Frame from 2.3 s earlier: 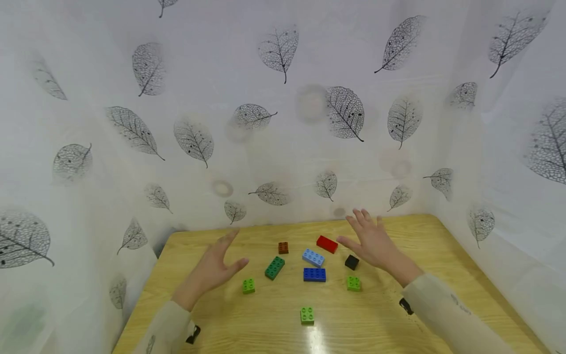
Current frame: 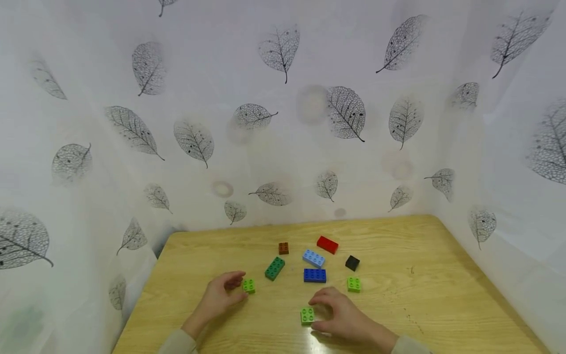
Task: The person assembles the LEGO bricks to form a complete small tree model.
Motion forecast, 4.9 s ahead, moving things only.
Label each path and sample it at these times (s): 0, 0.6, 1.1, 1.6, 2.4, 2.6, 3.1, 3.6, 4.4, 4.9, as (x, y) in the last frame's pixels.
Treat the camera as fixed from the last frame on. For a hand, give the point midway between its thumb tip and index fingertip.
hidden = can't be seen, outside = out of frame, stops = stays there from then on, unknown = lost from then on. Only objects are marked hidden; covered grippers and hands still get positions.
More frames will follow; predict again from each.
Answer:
lime green 2x2 brick: (249, 286) (249, 285) (256, 286) (276, 292) (299, 303) (304, 307) stops
left hand: (246, 284) (247, 288) (255, 288) (276, 295) (300, 307) (304, 310) (307, 313) stops

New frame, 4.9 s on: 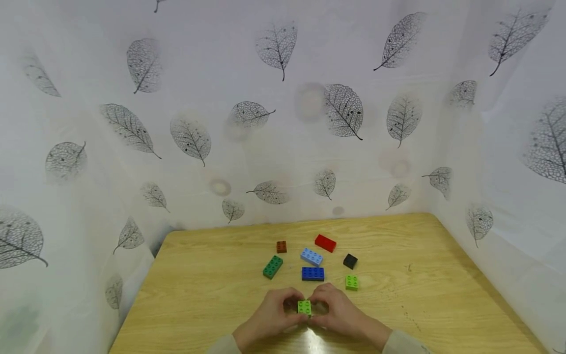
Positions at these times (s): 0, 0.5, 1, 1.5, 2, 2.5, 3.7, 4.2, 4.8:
lime green 2x2 brick: (352, 282) (352, 282) (352, 282) (352, 282) (352, 282) (352, 282) (352, 282) (348, 283) (334, 285)
right hand: (305, 314) (306, 315) (306, 314) (306, 314) (307, 314) (332, 285) (351, 285) (348, 284) (334, 288)

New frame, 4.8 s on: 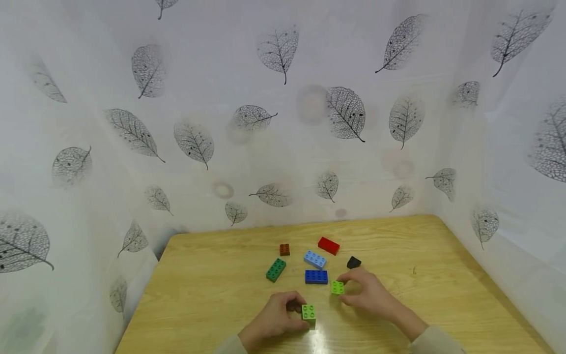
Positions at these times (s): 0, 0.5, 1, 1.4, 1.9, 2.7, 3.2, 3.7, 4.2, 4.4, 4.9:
lime green 2x2 brick: (338, 288) (322, 300) (312, 306) (310, 309) stops
left hand: (308, 318) (308, 318) (307, 317) (308, 317) (308, 317) (307, 317) (307, 318) (307, 318) (286, 282) (277, 269) (276, 269)
right hand: (337, 291) (321, 304) (312, 310) (310, 313) stops

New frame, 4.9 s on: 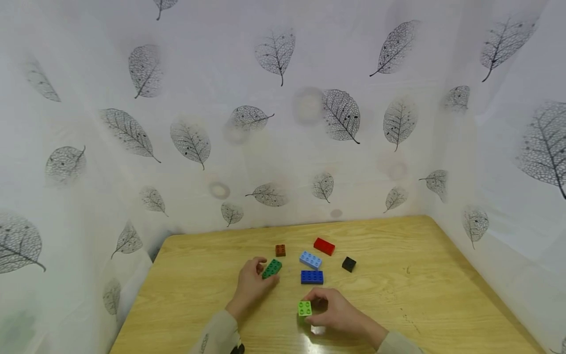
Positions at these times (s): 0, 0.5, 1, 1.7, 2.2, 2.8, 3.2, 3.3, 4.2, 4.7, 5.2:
dark green 2x4 brick: (272, 269) (271, 269) (268, 268) (274, 277) (282, 289) (289, 301) stops
left hand: (272, 270) (272, 273) (268, 272) (275, 280) (284, 293) (291, 305) (293, 310) (293, 311) (294, 310) stops

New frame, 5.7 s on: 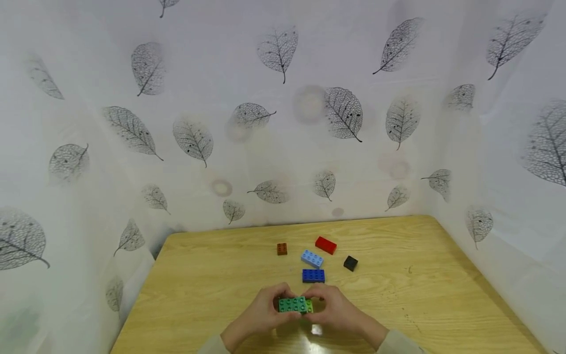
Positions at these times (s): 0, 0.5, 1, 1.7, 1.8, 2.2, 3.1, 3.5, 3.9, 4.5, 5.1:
dark blue 2x4 brick: (314, 276) (314, 276) (314, 276) (314, 276) (314, 276) (314, 276) (313, 276) (314, 277) (315, 277) (318, 286) (320, 296)
right hand: (300, 312) (299, 311) (299, 310) (305, 296) (311, 287) (318, 272) (313, 277) (311, 278) (313, 278) (316, 288) (317, 299)

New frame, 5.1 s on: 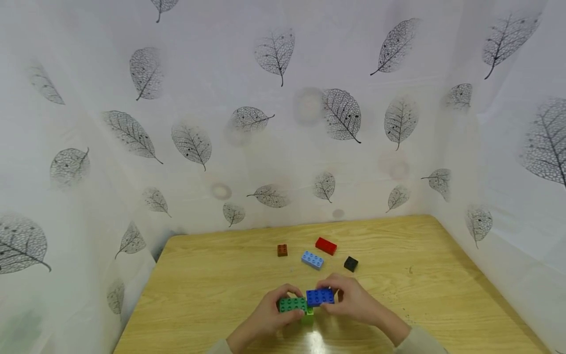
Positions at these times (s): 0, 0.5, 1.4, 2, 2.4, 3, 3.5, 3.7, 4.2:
right hand: (317, 300) (317, 306) (313, 305) (313, 305) (313, 306) (314, 299) (319, 264) stops

